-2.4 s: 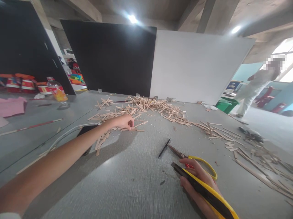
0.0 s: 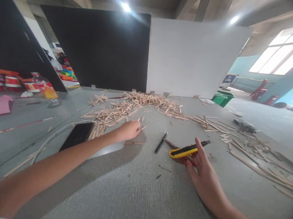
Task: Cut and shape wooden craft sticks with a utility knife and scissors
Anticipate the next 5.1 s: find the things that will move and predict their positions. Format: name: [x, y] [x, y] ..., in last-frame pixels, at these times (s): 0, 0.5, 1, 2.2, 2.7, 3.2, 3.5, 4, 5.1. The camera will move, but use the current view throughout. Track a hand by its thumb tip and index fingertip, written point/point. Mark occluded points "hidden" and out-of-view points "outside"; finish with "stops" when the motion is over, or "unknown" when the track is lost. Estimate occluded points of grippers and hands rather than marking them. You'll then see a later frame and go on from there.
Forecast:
yellow utility knife: [188, 150] [176, 154] [175, 160] stops
plain wooden craft stick: [142, 128] [174, 154] [177, 168] [174, 161] [175, 160] [172, 162] [171, 162] [171, 164] [170, 165]
notched wooden craft stick: [138, 121] [162, 144] [166, 154] [162, 151] [173, 156] [169, 161] [169, 161] [171, 162] [169, 164]
left hand: [139, 132]/[138, 133] [169, 159]/[168, 162] [169, 170]/[173, 172] [165, 158]/[167, 145] [168, 164]/[174, 152] [175, 167]/[172, 165] [175, 167]/[173, 166] [177, 168]/[174, 169] [176, 169]/[176, 172]
right hand: [188, 157]/[196, 139] [184, 161]/[181, 148] [185, 170]/[181, 171] [187, 168]/[184, 170] [187, 166]/[186, 170] [185, 167]/[184, 171] [183, 167]/[182, 171] [182, 168]/[180, 172] [179, 169]/[177, 172]

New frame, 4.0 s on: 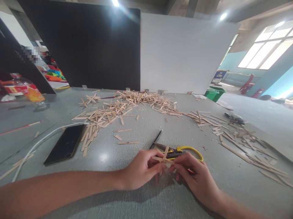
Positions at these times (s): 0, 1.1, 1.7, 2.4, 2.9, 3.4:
plain wooden craft stick: [164, 161] [163, 161] [166, 160] [167, 153] [163, 169] [166, 169]
notched wooden craft stick: [164, 158] [163, 161] [160, 158] [154, 147] [160, 154] [157, 155]
left hand: [170, 164]/[167, 165] [169, 165]/[170, 168] [165, 157]/[165, 162] [166, 160]/[164, 163] [166, 161]/[159, 168] [162, 165]/[153, 170]
right hand: [175, 164]/[173, 168] [173, 164]/[171, 168] [176, 158]/[173, 163] [173, 177]/[162, 176] [173, 178]/[161, 176] [198, 165]/[187, 162]

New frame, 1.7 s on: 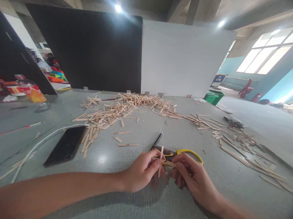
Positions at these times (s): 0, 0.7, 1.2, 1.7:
red and yellow scissors: [176, 154] [176, 154] [176, 154] [179, 159]
plain wooden craft stick: [167, 162] [167, 156] [163, 172] [167, 171]
notched wooden craft stick: [161, 161] [155, 150] [160, 157] [157, 158]
left hand: [165, 159]/[165, 164] [167, 163]/[164, 166] [166, 164]/[159, 171] [163, 168]/[153, 172]
right hand: [176, 161]/[173, 166] [173, 180]/[162, 179] [173, 181]/[161, 179] [198, 168]/[187, 165]

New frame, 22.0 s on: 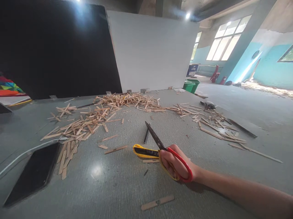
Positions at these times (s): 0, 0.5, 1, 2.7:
red and yellow scissors: [166, 152] [167, 152] [173, 134] [169, 131]
right hand: [158, 150]/[170, 171] [158, 151]/[171, 173] [164, 135]/[178, 150] [158, 159]/[157, 162]

